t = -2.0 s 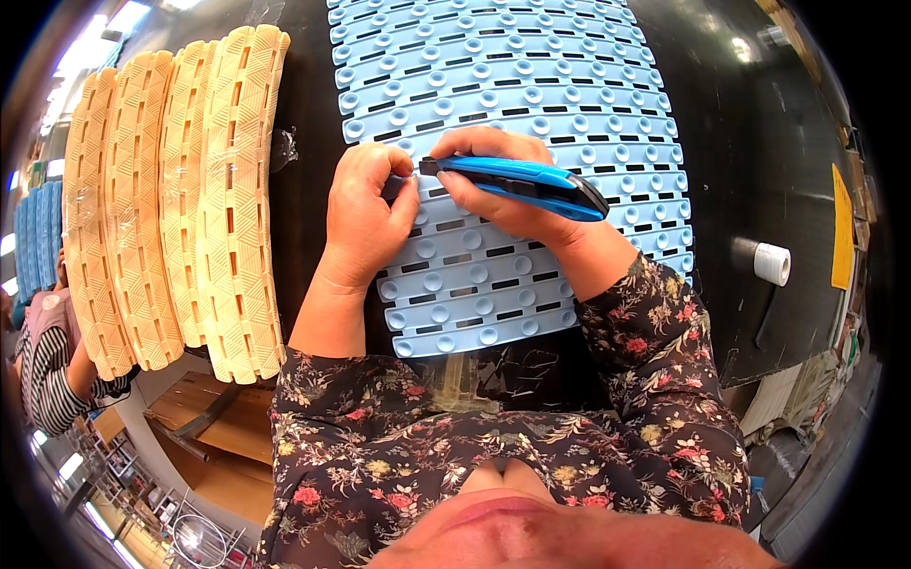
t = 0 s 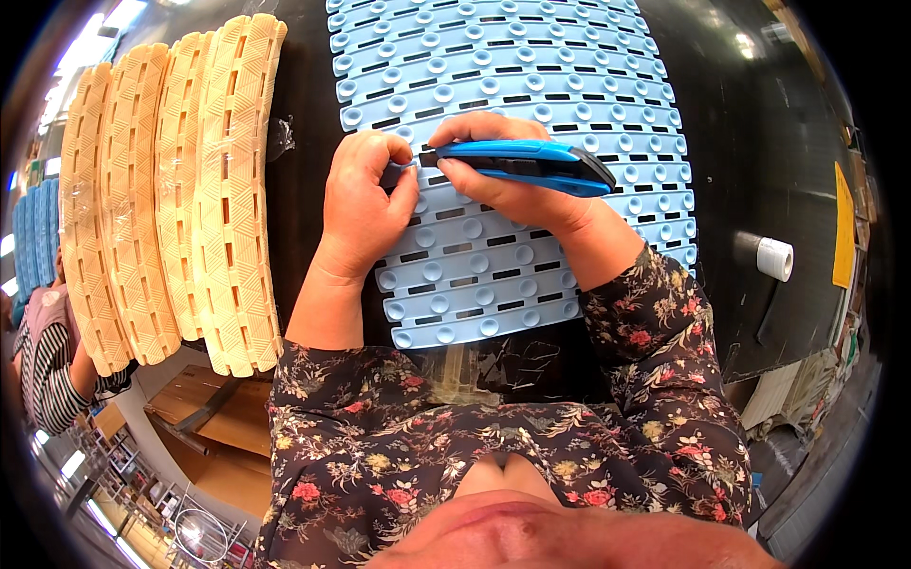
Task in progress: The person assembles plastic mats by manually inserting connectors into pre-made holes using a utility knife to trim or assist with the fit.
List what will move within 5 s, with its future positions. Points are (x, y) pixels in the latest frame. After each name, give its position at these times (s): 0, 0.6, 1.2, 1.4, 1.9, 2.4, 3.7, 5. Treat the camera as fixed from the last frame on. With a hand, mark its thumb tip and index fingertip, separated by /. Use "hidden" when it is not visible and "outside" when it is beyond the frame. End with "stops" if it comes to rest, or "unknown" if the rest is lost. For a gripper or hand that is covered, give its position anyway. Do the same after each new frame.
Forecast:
blue and black utility knife: (522, 164) (524, 163) (523, 161) (518, 163) (531, 147) (539, 128) (549, 120) (520, 159)
right hand: (445, 167)/(439, 144) (447, 167)/(440, 143) (447, 165)/(441, 141) (442, 168)/(437, 144) (449, 158)/(445, 133) (477, 135)/(476, 110) (485, 122)/(484, 99) (444, 162)/(441, 139)

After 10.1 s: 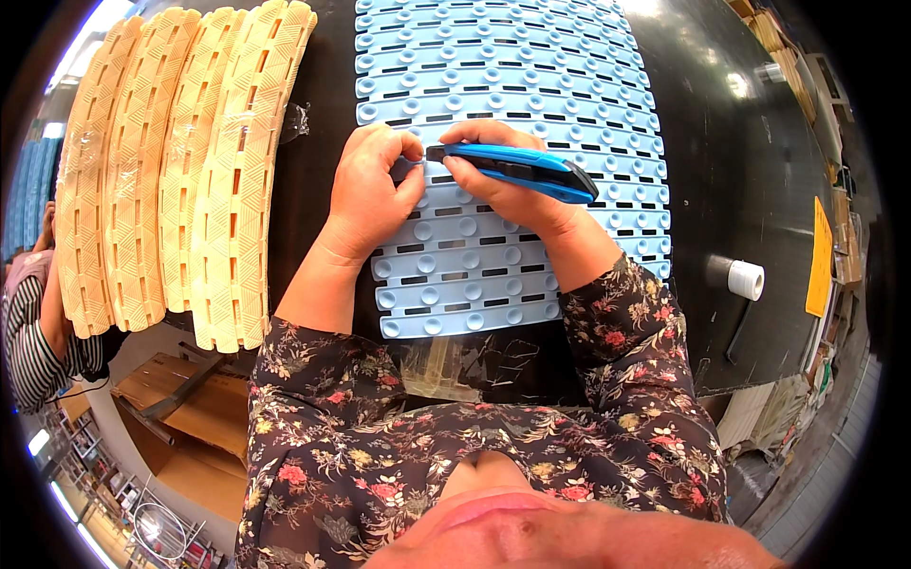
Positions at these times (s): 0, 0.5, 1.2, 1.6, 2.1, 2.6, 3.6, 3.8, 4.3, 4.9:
blue and black utility knife: (515, 168) (518, 164) (551, 133) (539, 126) (538, 126) (542, 133) (543, 131) (546, 126) (550, 122) (558, 120)
right hand: (451, 165)/(447, 146) (451, 165)/(446, 145) (496, 113)/(492, 94) (491, 110)/(489, 94) (485, 109)/(483, 91) (482, 113)/(479, 95) (489, 118)/(485, 100) (488, 116)/(487, 95) (500, 109)/(496, 92) (508, 106)/(504, 89)

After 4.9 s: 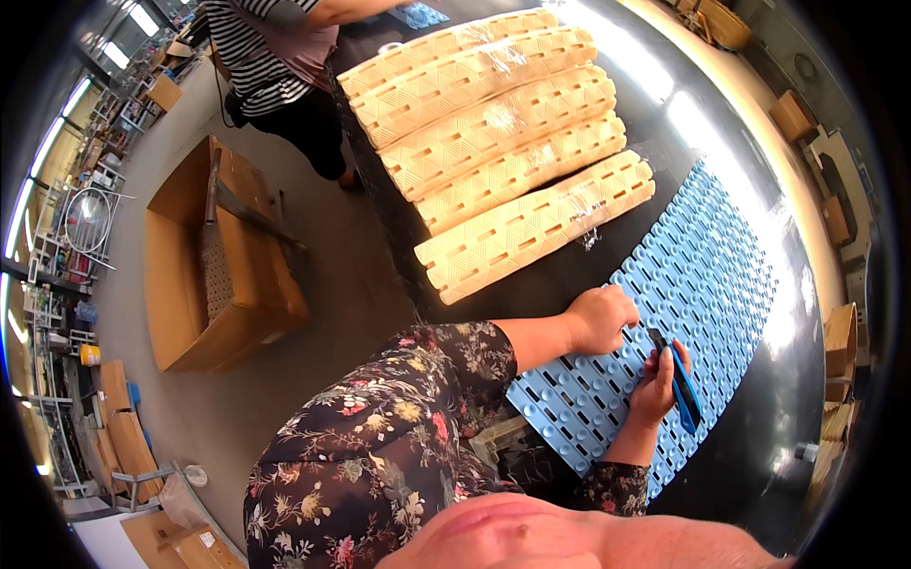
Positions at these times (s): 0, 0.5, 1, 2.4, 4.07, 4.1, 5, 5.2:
blue and black utility knife: (679, 381) (677, 385) (662, 380) (642, 384) stops
right hand: (668, 352)/(672, 341) (666, 355)/(670, 343) (645, 348)/(655, 338) (625, 349)/(632, 339) stops

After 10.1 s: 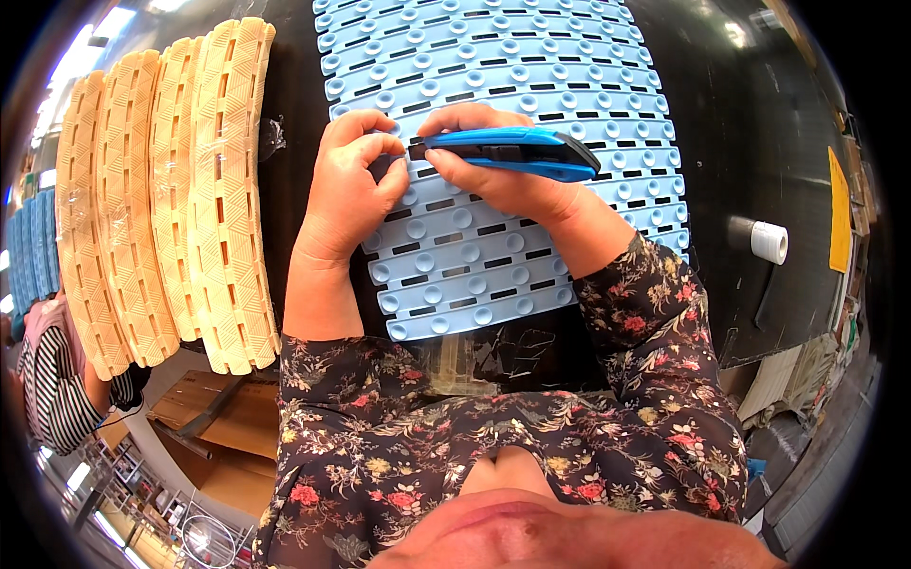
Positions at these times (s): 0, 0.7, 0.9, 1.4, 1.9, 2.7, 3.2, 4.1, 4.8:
blue and black utility knife: (508, 151) (507, 150) (504, 152) (506, 151) (505, 152) (505, 151) (508, 148) (539, 102) (548, 100)
right hand: (434, 159)/(428, 134) (432, 159)/(427, 136) (430, 161)/(425, 135) (430, 162)/(424, 136) (428, 160)/(424, 133) (429, 159)/(424, 135) (430, 157)/(425, 133) (476, 89)/(464, 74) (489, 77)/(481, 63)

